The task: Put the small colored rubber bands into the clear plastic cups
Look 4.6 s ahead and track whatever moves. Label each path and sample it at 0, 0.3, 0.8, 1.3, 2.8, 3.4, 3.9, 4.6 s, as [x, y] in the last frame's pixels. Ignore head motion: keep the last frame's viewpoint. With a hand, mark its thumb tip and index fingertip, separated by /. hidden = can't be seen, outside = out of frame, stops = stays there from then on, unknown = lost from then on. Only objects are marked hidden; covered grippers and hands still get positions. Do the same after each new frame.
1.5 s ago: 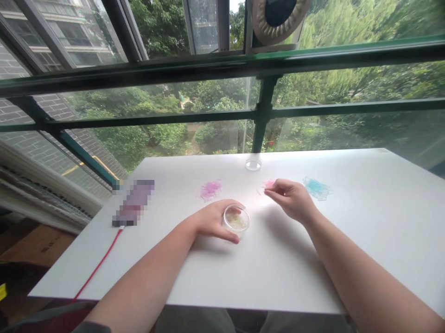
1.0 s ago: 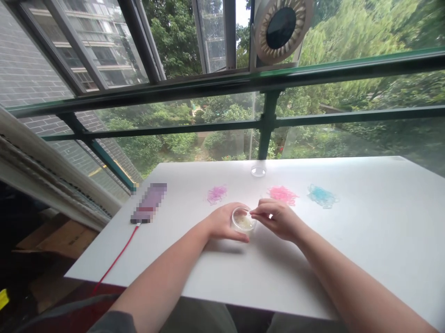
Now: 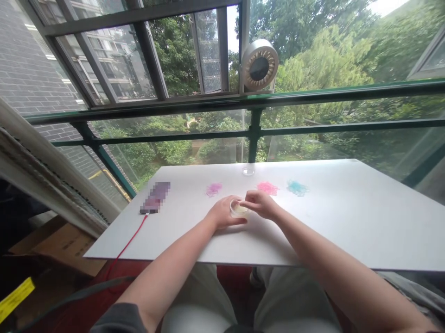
left hand: [247, 223]/[242, 201] [247, 222]/[242, 200] [248, 218]/[240, 199] [248, 218]/[233, 201] [243, 214]/[231, 200] [242, 216]/[232, 202] [233, 226]/[235, 196] [230, 189]/[229, 184]
right hand: [242, 200]/[250, 206] [258, 186]/[259, 192] [254, 192]/[253, 191] [243, 195]/[243, 197] [246, 190]/[246, 197] [254, 208]/[262, 207] [247, 220]/[245, 189] [234, 213]/[236, 196]

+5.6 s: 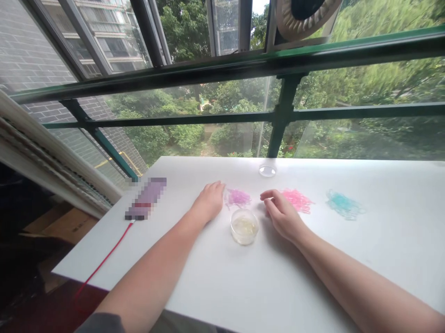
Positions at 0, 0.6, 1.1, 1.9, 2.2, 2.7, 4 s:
pinch of purple rubber bands: hidden hidden hidden hidden [258, 188] [251, 216] [250, 226]
left hand: [221, 194]/[226, 186] [226, 209]/[236, 190] [222, 195]/[229, 191] [241, 252]/[245, 221] [242, 252]/[246, 223] [244, 250]/[250, 220] [249, 254]/[253, 221]
right hand: [265, 201]/[262, 200] [245, 207]/[246, 193] [251, 198]/[250, 199] [252, 193]/[252, 196] [255, 189]/[256, 192] [251, 219]/[251, 221] [249, 230]/[254, 234]

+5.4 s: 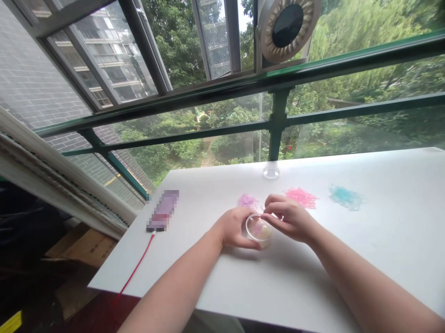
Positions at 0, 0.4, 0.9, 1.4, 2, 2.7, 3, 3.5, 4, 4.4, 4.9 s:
clear plastic cup: [258, 229] [254, 230] [242, 219] [236, 217] [243, 222] [255, 230] [251, 227] [247, 214] [248, 212] [247, 210] [239, 213]
left hand: [262, 251]/[260, 220] [257, 252]/[253, 221] [247, 239]/[243, 212] [242, 234]/[238, 210] [244, 241]/[245, 216] [255, 250]/[257, 223] [255, 250]/[257, 223] [257, 234]/[251, 202] [257, 231]/[251, 202] [252, 229]/[246, 200] [242, 226]/[243, 204]
right hand: [262, 216]/[267, 222] [270, 205]/[266, 207] [263, 220]/[263, 208] [272, 208]/[266, 212] [267, 217]/[264, 219] [263, 202]/[264, 204] [259, 225]/[250, 227] [265, 223]/[253, 220] [260, 230]/[249, 222] [276, 206]/[266, 187] [261, 212]/[261, 208]

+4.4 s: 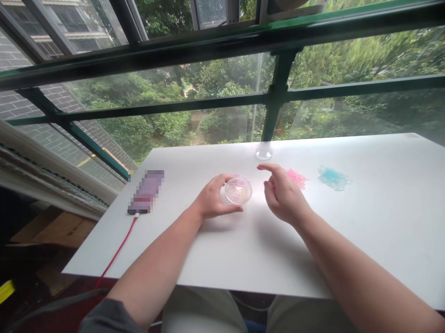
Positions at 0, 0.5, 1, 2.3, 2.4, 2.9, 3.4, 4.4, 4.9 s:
clear plastic cup: [237, 191] [229, 194] [235, 204] [230, 209] [231, 211] [233, 214] [235, 209] [240, 206] [240, 206]
bunch of purple rubber bands: [238, 181] [238, 181] [238, 181] [238, 181] [238, 181] hidden hidden [233, 203] [238, 207]
left hand: [242, 210]/[237, 181] [232, 208]/[234, 186] [236, 218]/[242, 195] [230, 231]/[232, 203] [231, 232]/[233, 206] [232, 234]/[234, 206] [236, 228]/[237, 203] [242, 226]/[245, 201] [243, 224]/[245, 201]
right hand: [268, 187]/[259, 167] [251, 193]/[251, 189] [254, 186]/[251, 189] [238, 199]/[245, 172] [235, 199]/[241, 171] [230, 186]/[232, 187] [240, 163]/[246, 178] [227, 181]/[238, 198] [258, 168]/[236, 177]

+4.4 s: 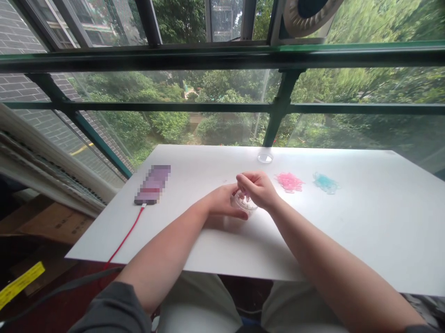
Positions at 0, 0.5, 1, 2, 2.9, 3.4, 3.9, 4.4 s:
clear plastic cup: [245, 202] [245, 201] [245, 198] [218, 170] [226, 175] [231, 184] [211, 164] [215, 166]
bunch of purple rubber bands: [244, 195] [245, 201] [245, 199] [220, 169] [227, 175] [233, 184] [211, 165] [215, 168]
left hand: [246, 219]/[249, 197] [248, 218]/[249, 198] [248, 213]/[248, 191] [226, 178]/[215, 162] [232, 187]/[226, 167] [238, 197]/[236, 175] [220, 168]/[207, 156] [224, 172]/[211, 159]
right hand: [237, 176]/[245, 193] [267, 165]/[244, 174] [257, 169]/[244, 173] [260, 190]/[256, 186] [255, 182]/[253, 184] [237, 175]/[234, 173] [236, 202]/[226, 192] [229, 200]/[227, 204]

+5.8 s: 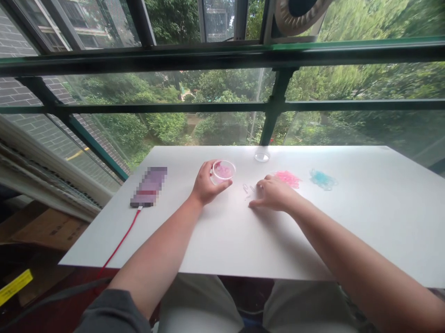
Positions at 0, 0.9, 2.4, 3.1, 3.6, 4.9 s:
clear plastic cup: [223, 172] [226, 179] [199, 163] [236, 185] [251, 196] [271, 193]
bunch of purple rubber bands: [223, 171] [227, 179] [199, 165] [237, 186] [251, 196] [271, 193]
bunch of pink rubber bands: [287, 179] [287, 179] [287, 179] [287, 179] [287, 179] [304, 172]
left hand: [230, 183]/[221, 163] [229, 190]/[227, 171] [204, 165]/[195, 157] [246, 200]/[241, 180] [256, 207]/[255, 186] [279, 206]/[270, 189]
right hand: [250, 205]/[258, 191] [247, 161]/[246, 165] [211, 181]/[208, 184] [246, 183]/[240, 182] [270, 188]/[277, 163] [315, 149]/[311, 169]

